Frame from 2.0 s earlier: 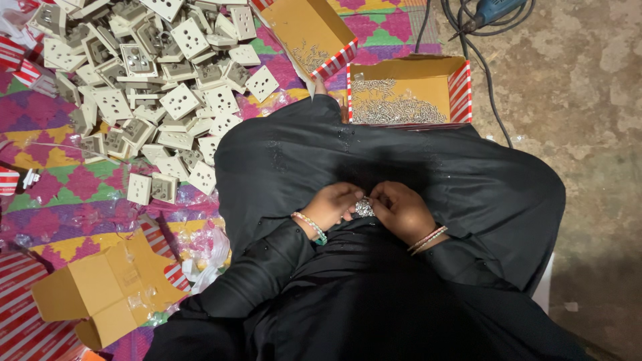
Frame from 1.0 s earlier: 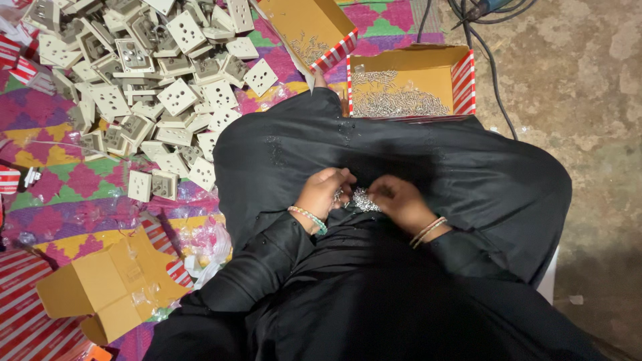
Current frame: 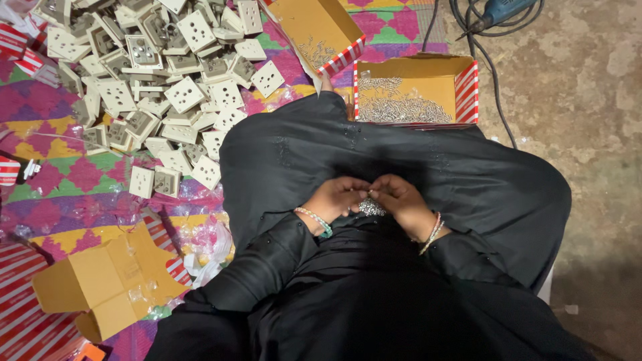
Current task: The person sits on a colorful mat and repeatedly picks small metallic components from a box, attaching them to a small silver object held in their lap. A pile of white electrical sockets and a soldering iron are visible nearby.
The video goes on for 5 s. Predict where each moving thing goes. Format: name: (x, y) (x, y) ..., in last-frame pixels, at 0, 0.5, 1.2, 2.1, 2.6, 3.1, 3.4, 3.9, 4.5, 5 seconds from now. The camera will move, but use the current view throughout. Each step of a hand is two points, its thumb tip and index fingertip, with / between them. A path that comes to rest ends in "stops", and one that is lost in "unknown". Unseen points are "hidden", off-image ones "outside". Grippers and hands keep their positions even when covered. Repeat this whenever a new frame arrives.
bunch of small silver metal parts: (365, 206) (363, 208) (364, 214) (363, 214) (364, 210) (364, 207) (365, 209) (350, 206) (352, 204) (365, 211)
left hand: (362, 193)/(368, 192) (364, 196)/(364, 201) (366, 200)/(361, 206) (362, 198)/(361, 203) (364, 192)/(363, 202) (361, 189)/(364, 199) (364, 194)/(365, 202) (359, 181)/(358, 195) (356, 181)/(358, 194) (367, 202)/(366, 202)
right hand: (372, 194)/(369, 192) (371, 198)/(368, 196) (366, 207)/(367, 202) (368, 206)/(368, 205) (372, 201)/(374, 198) (376, 198)/(378, 197) (374, 205)/(376, 202) (377, 200)/(372, 198) (363, 210)/(360, 207) (367, 201)/(365, 197)

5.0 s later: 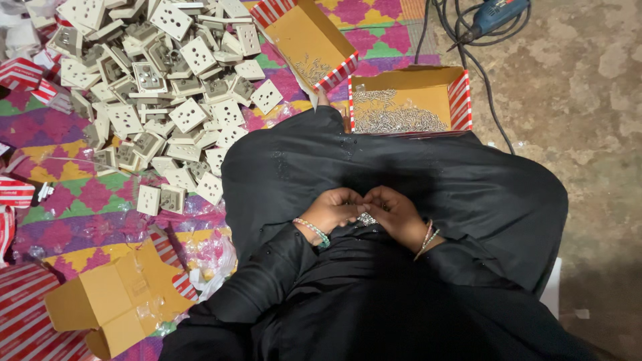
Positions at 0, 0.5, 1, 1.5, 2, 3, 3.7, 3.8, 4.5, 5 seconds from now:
left hand: (365, 208)/(364, 208) (358, 200)/(361, 205) (361, 202)/(360, 211) (360, 199)/(361, 210) (358, 199)/(361, 208) (359, 203)/(361, 208) (366, 205)/(365, 212) (366, 203)/(366, 211) (381, 226)/(387, 228) (385, 216)/(386, 228)
right hand: (365, 208)/(364, 203) (366, 209)/(368, 207) (368, 213)/(368, 210) (370, 210)/(371, 207) (372, 208)/(375, 208) (371, 218)/(373, 213) (387, 192)/(376, 185) (389, 185)/(377, 173) (349, 53)/(344, 55) (361, 72)/(348, 58)

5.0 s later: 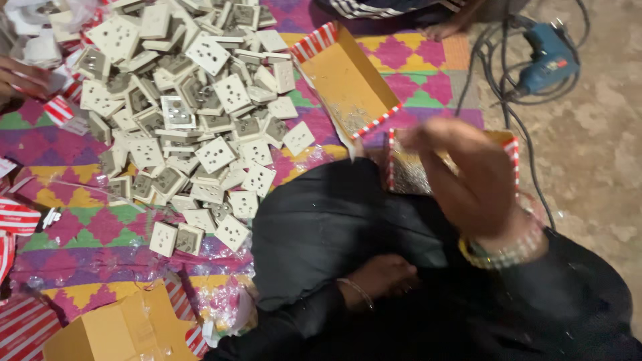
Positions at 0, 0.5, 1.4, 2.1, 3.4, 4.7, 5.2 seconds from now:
left hand: (412, 268)/(412, 280) (398, 258)/(399, 268) (379, 239)/(397, 258) (393, 257)/(394, 259) (392, 259)/(394, 262) (389, 253)/(394, 262) (390, 253)/(393, 265)
right hand: (431, 159)/(420, 144) (470, 331)/(464, 320) (399, 300)/(401, 292) (410, 271)/(410, 266) (409, 272)/(409, 265) (412, 271)/(413, 266) (414, 269)/(415, 265)

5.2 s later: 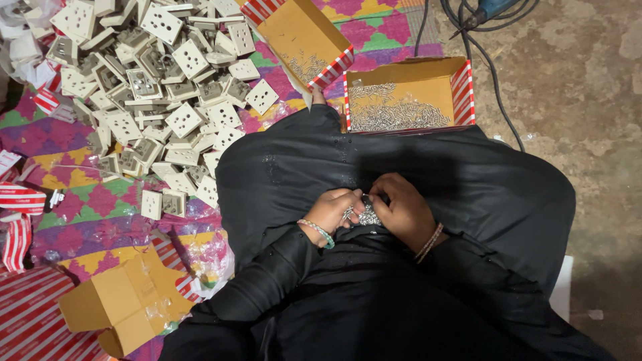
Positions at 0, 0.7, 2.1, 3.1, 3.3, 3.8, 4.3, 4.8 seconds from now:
left hand: (356, 191)/(361, 203) (361, 199)/(363, 204) (359, 196)/(360, 204) (362, 200)/(368, 202) (363, 208)/(366, 207) (364, 204)/(364, 206) (361, 201)/(364, 205) (364, 205)/(364, 209)
right hand: (373, 197)/(374, 194) (371, 204)/(372, 200) (380, 216)/(380, 214) (371, 208)/(368, 208) (374, 204)/(371, 203) (369, 206)/(373, 205) (371, 212)/(373, 208) (372, 218)/(375, 215)

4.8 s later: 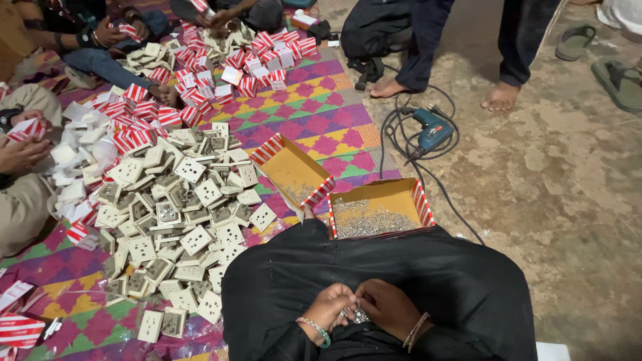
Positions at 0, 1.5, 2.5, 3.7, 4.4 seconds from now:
left hand: (353, 296)/(353, 300) (351, 285)/(359, 291) (350, 284)/(356, 291) (351, 288)/(354, 298) (348, 277)/(363, 283)
right hand: (358, 303)/(361, 300) (364, 286)/(366, 285) (362, 287)/(364, 283) (361, 295)/(361, 290) (361, 288)/(358, 283)

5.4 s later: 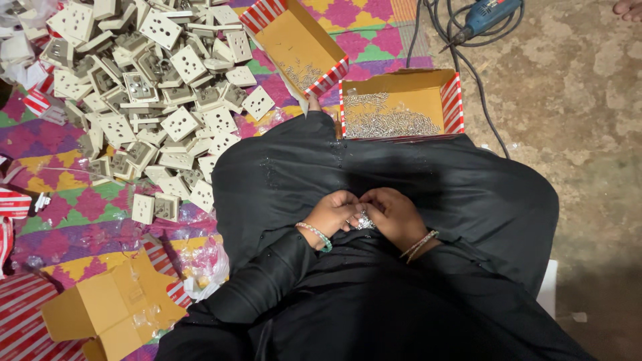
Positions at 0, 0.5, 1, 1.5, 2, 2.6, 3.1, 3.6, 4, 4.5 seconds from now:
right hand: (366, 207)/(365, 203) (367, 207)/(364, 204) (367, 205)/(364, 201) (369, 203)/(368, 200) (368, 206)/(368, 203) (357, 218)/(363, 217) (362, 211)/(364, 208) stops

